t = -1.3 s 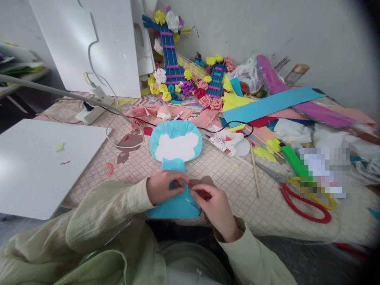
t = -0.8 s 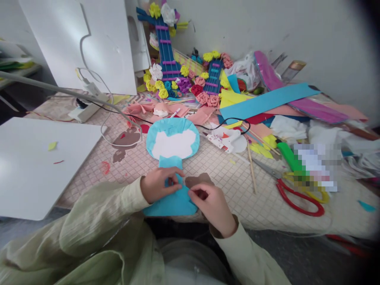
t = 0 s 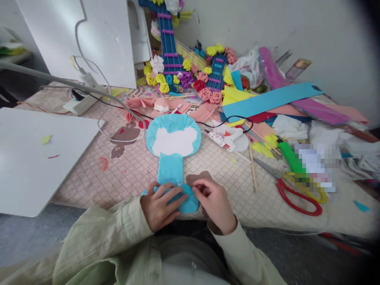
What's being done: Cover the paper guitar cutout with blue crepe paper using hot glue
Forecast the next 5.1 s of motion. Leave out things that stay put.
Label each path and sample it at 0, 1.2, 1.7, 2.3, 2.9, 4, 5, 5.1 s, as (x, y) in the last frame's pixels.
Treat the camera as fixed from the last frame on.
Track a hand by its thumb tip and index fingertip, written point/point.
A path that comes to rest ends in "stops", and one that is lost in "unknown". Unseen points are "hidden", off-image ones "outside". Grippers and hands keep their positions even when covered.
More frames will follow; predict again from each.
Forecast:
small blue crepe paper piece: (186, 191) (182, 199) (190, 206) (186, 194) stops
right hand: (195, 189)/(192, 187) (190, 203)/(187, 203) (192, 216)/(192, 205) (192, 193)/(188, 188) (191, 193)/(186, 191) (194, 197)/(188, 193) stops

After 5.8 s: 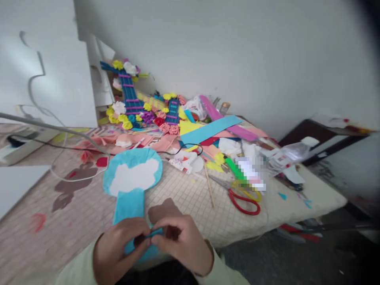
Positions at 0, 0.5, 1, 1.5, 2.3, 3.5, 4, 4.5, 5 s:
red and yellow handled scissors: (233, 189) (233, 189) (233, 189) (233, 189) (233, 189) (233, 189) (233, 189) (235, 190) (259, 190)
small blue crepe paper piece: (154, 234) (158, 235) (154, 176) (139, 220) (148, 228) (149, 233) (151, 232) (154, 218) (164, 192)
right hand: (152, 242)/(150, 234) (167, 230)/(164, 229) (244, 200)/(244, 200) (240, 206)/(242, 203) (243, 209)/(245, 207) (240, 211)/(243, 208) (246, 199)/(244, 192) (244, 200)/(240, 187) (239, 195)/(235, 199)

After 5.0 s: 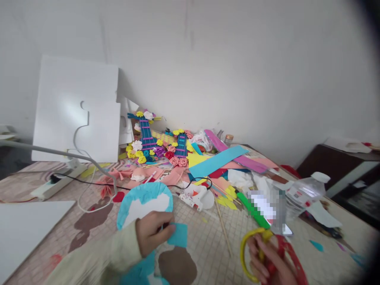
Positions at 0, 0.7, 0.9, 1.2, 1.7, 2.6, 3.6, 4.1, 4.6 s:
red and yellow handled scissors: (278, 236) (204, 207) (197, 188) (193, 187) (181, 201) (188, 196) (190, 194) (189, 196) (192, 202)
small blue crepe paper piece: (178, 234) (186, 215) (180, 198) (176, 190) (165, 174) (159, 273) outside stops
left hand: (176, 226)/(165, 237) (184, 217)/(179, 229) (177, 201)/(172, 216) (172, 190)/(167, 204) (162, 176)/(157, 186) (158, 274)/outside outside outside outside
right hand: (257, 241)/(254, 246) (185, 217)/(195, 218) (180, 197)/(188, 196) (179, 193)/(184, 196) (175, 213)/(173, 213) (180, 205)/(181, 203) (181, 204)/(184, 202) (180, 204)/(183, 204) (187, 213)/(186, 214)

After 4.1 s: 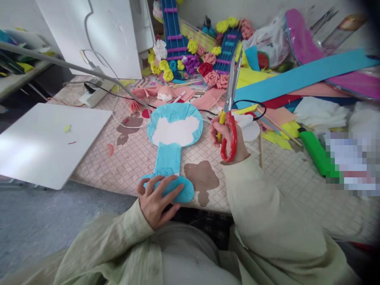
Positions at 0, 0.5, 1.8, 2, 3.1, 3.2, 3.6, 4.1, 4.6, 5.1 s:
red and yellow handled scissors: (229, 114) (233, 121) (230, 217) (227, 216) (222, 204) (221, 193) (211, 115) (212, 122) (210, 125) (210, 125)
small blue crepe paper piece: (183, 186) (181, 186) (181, 187) (182, 187) (180, 166) (183, 149) (195, 22) (212, 69) (211, 65) (211, 65)
left hand: (177, 202)/(184, 187) (171, 200)/(179, 191) (171, 195)/(179, 193) (172, 196)/(179, 193) (147, 188)/(156, 192) (150, 170)/(161, 173) outside/(185, 41) (202, 42)/(198, 65) (203, 52)/(198, 76) (202, 50)/(199, 79)
right hand: (213, 122)/(216, 125) (222, 132)/(219, 135) (225, 227)/(231, 231) (223, 228)/(231, 233) (215, 216)/(224, 220) (212, 204)/(219, 208) (196, 126)/(207, 131) (197, 131)/(203, 133) (198, 133)/(203, 137) (196, 132)/(200, 136)

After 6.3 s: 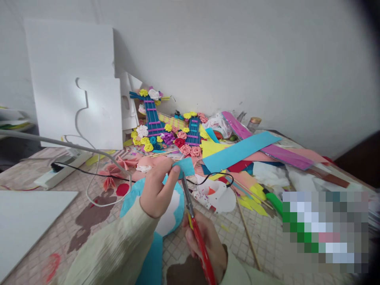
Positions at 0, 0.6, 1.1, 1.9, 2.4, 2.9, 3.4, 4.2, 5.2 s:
small blue crepe paper piece: (185, 168) (189, 170) (189, 170) (188, 171) (188, 171) (188, 171) (187, 170) (189, 172) (190, 174)
left hand: (178, 167)/(170, 183) (181, 171)/(177, 186) (178, 170)/(176, 188) (179, 169)/(172, 186) (179, 169)/(172, 186) (179, 170)/(172, 186) (179, 169)/(173, 186) (181, 171)/(174, 189) (183, 174)/(174, 191)
right hand: (182, 231)/(185, 231) (189, 225)/(189, 229) (188, 225)/(187, 228) (186, 228)/(187, 229) stops

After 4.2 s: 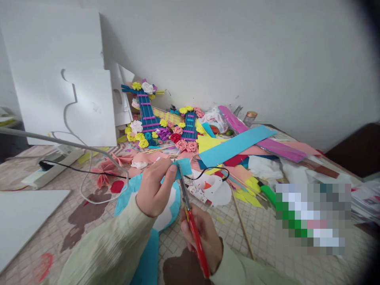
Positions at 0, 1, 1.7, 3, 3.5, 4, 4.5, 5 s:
small blue crepe paper piece: (183, 167) (184, 169) (182, 169) (181, 171) (184, 172) (184, 173) (183, 170) (172, 164)
left hand: (175, 166)/(167, 184) (176, 169)/(167, 186) (174, 167)/(167, 185) (174, 169)/(169, 186) (175, 168)/(184, 166) (177, 171)/(182, 166) (185, 169)/(191, 175) (174, 159)/(179, 156)
right hand: (178, 222)/(181, 223) (178, 223)/(181, 224) (181, 222)/(182, 225) (180, 226)/(181, 227) (182, 225)/(180, 226) (180, 224)/(182, 226) (182, 215)/(183, 223) (178, 213)/(177, 226)

